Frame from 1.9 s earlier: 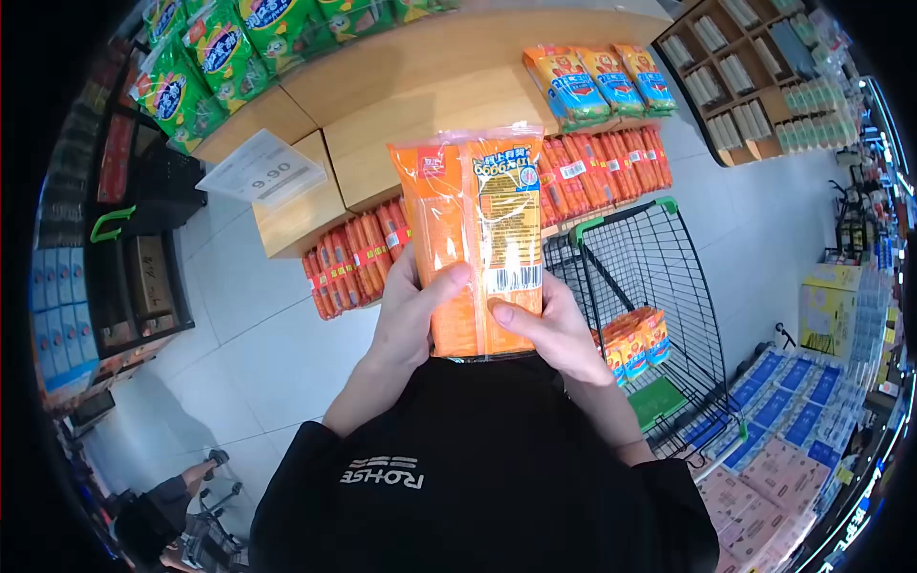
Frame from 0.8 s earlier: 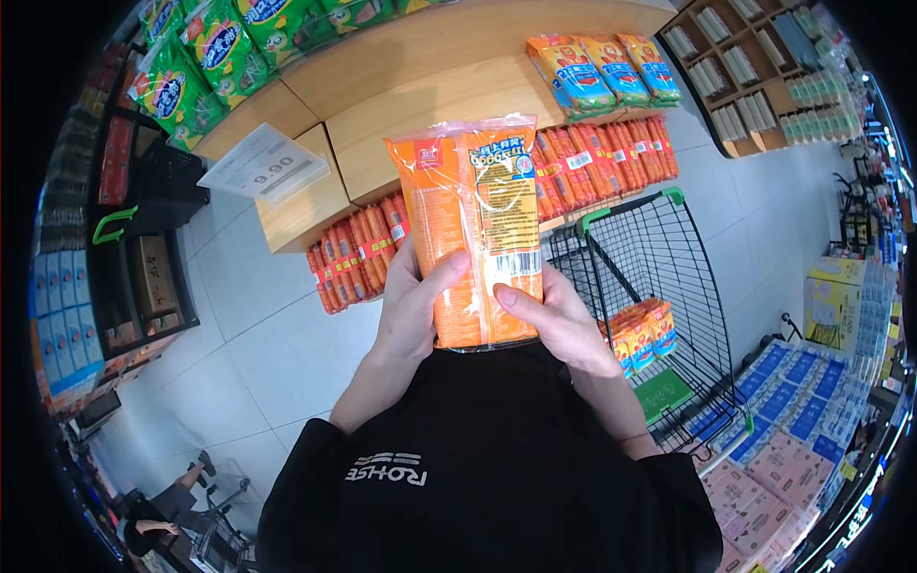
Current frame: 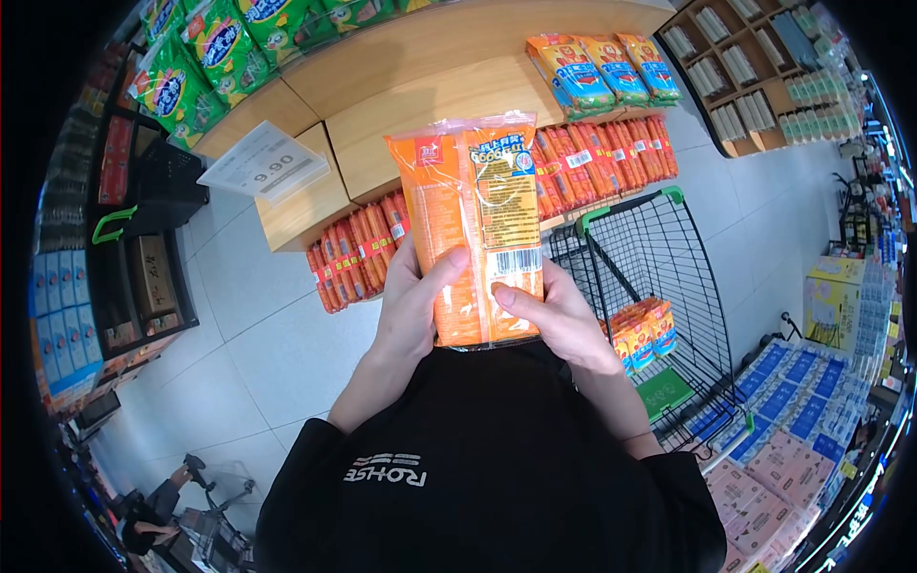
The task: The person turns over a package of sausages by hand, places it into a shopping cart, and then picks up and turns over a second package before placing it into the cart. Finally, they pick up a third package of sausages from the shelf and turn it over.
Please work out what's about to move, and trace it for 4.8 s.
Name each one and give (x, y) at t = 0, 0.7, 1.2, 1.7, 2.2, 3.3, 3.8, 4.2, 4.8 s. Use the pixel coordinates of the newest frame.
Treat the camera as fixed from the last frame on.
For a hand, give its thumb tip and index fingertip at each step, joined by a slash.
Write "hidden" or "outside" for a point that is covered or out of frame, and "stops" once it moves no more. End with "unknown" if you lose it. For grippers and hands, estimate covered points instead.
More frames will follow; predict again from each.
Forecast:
orange sausage package: (474, 229) (484, 233) (486, 233) (489, 228) (489, 229) (495, 230) (511, 225) (533, 222) (610, 221)
right hand: (500, 293)/(487, 254) (506, 299)/(493, 256) (510, 293)/(495, 259) (516, 293)/(502, 252) (517, 293)/(501, 257) (526, 295)/(508, 260) (545, 292)/(521, 257) (569, 286)/(541, 254) (639, 287)/(610, 252)

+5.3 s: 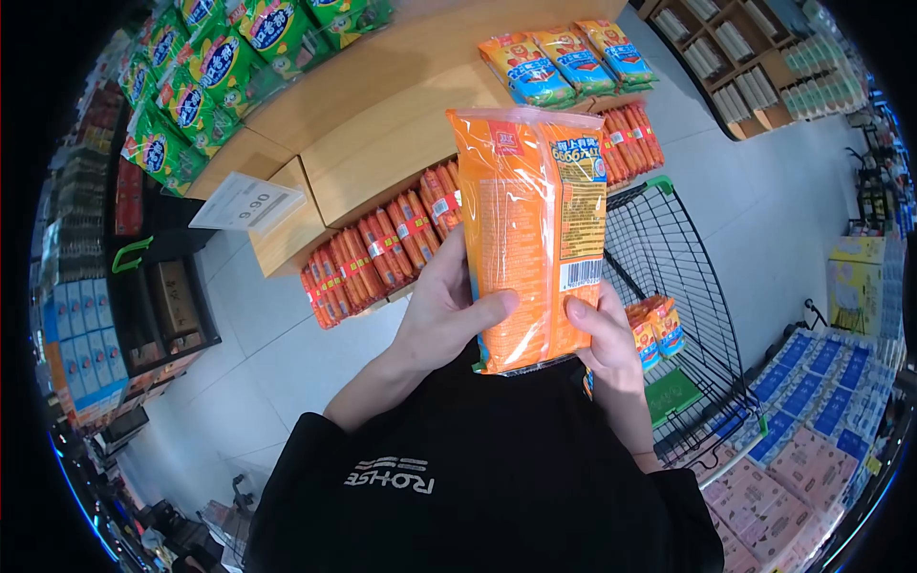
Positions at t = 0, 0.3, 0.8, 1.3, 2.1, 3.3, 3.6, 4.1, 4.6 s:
orange sausage package: (532, 239) (545, 239) (554, 237) (547, 236) (544, 235) (574, 246) (587, 247) (597, 255) (575, 252)
right hand: (573, 305)/(544, 265) (587, 303)/(555, 266) (592, 299)/(561, 266) (588, 299)/(559, 262) (581, 304)/(556, 265) (605, 313)/(578, 276) (615, 313)/(589, 277) (623, 317)/(599, 286) unknown

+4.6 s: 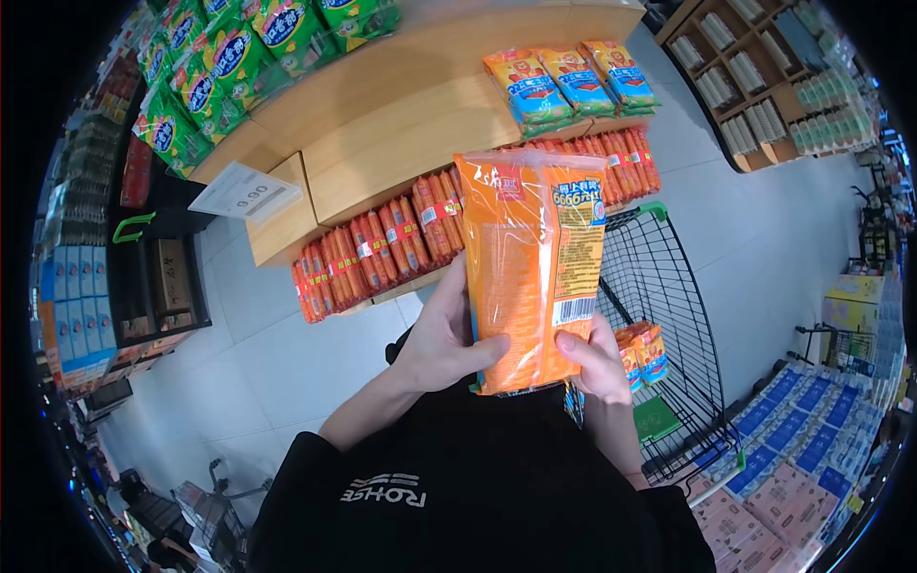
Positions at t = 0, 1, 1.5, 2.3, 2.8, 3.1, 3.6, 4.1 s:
orange sausage package: (533, 269) (465, 229) (462, 235) (445, 240) (443, 235) (457, 219) (487, 267) (574, 329)

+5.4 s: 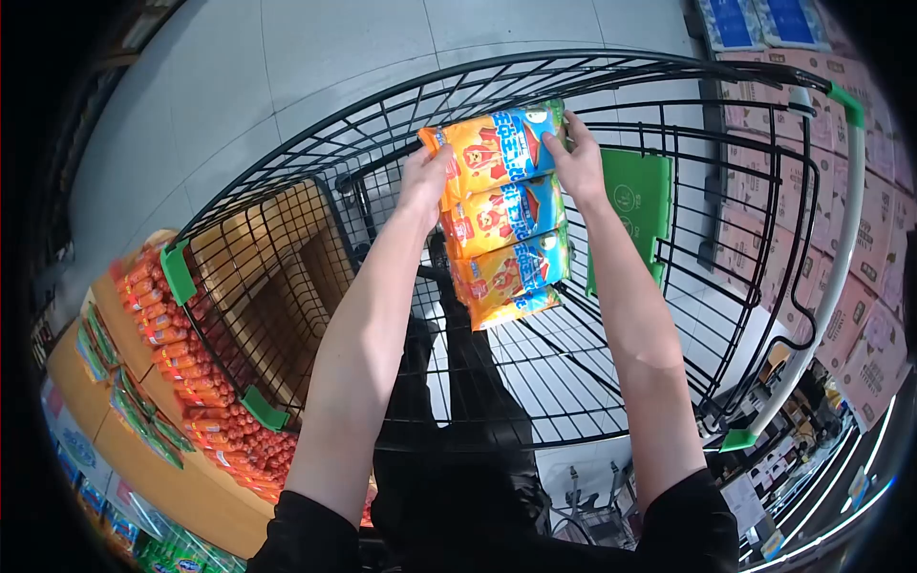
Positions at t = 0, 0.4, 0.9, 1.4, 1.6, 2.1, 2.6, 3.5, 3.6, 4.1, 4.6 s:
orange sausage package: (496, 150) (494, 149) (471, 156) stops
orange sausage package: (140, 415) (140, 415) (140, 415) (140, 415) (140, 415) (140, 415) (140, 415) (157, 426) (160, 427) (201, 508) (244, 569)
left hand: (450, 146)/(459, 146) (441, 143)/(429, 132) (327, 417)/(339, 387) (296, 545)/(295, 529) (296, 552)/(295, 538) (285, 557)/(281, 546) (249, 546)/(245, 535) (167, 484)/(167, 467) (168, 481)/(169, 466) (206, 548)/(192, 532) outside
right hand: (548, 138)/(567, 118) (495, 169)/(521, 131) (460, 197)/(485, 153) (276, 499)/(270, 477) (287, 522)/(280, 507) (247, 533)/(248, 522) (169, 471)/(171, 453) (154, 466)/(160, 452) (156, 469)/(161, 454) (220, 562)/(201, 544) outside

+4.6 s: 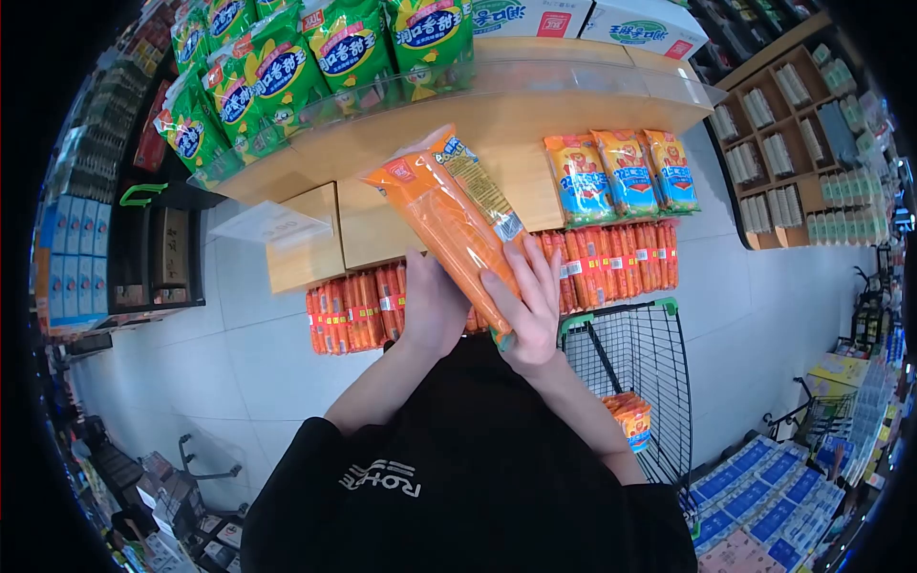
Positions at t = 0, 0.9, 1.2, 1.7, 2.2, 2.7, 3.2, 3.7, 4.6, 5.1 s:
orange sausage package: (456, 222) (441, 279) (442, 279) (466, 290) (470, 315) (484, 325) (484, 334) (470, 355) (429, 340) (428, 339)
left hand: (422, 243)/(462, 220) (381, 305)/(418, 265) (393, 309)/(417, 272) (398, 313)/(434, 286) (383, 325)/(434, 301) (404, 345)/(450, 319) (403, 358)/(448, 326) (387, 367)/(456, 345) (338, 349)/(412, 320) (348, 356)/(416, 321)
right hand: (491, 304)/(484, 273) (469, 371)/(479, 310) (464, 376)/(478, 320) (469, 378)/(485, 325) (485, 397)/(488, 350) (495, 397)/(500, 354) (482, 405)/(491, 362) (469, 419)/(476, 379) (438, 411)/(474, 370) (435, 412)/(477, 364)

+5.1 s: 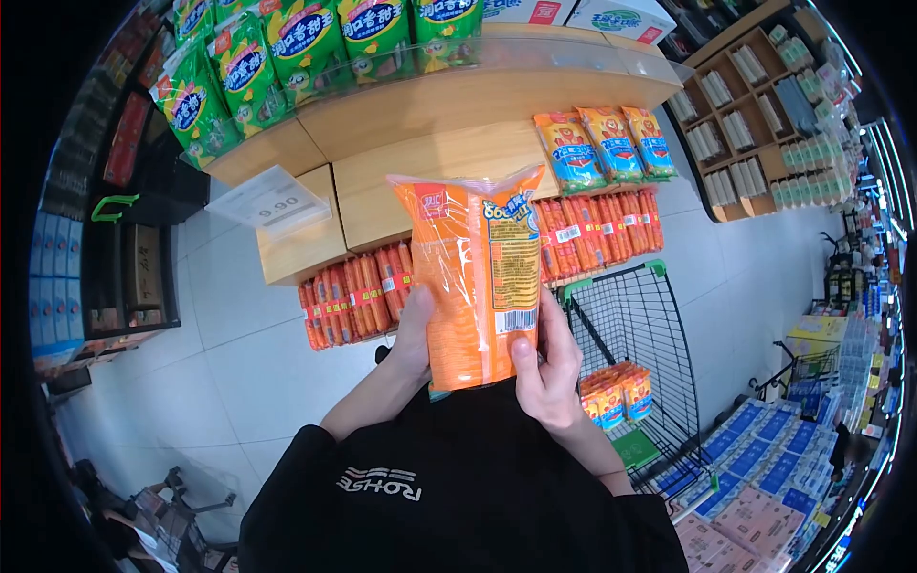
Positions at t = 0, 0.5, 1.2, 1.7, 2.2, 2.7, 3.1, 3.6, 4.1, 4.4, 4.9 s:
orange sausage package: (474, 281) (460, 282) (455, 283) (450, 281) (439, 284) (438, 282) (438, 280) (443, 281) stops
left hand: (413, 285)/(471, 254) (375, 273)/(450, 243) (368, 271)/(442, 241) (367, 275)/(435, 243) unknown
right hand: (506, 343)/(541, 287) (495, 347)/(536, 291) (484, 356)/(530, 291) (486, 352)/(526, 292) (481, 351)/(520, 292) unknown

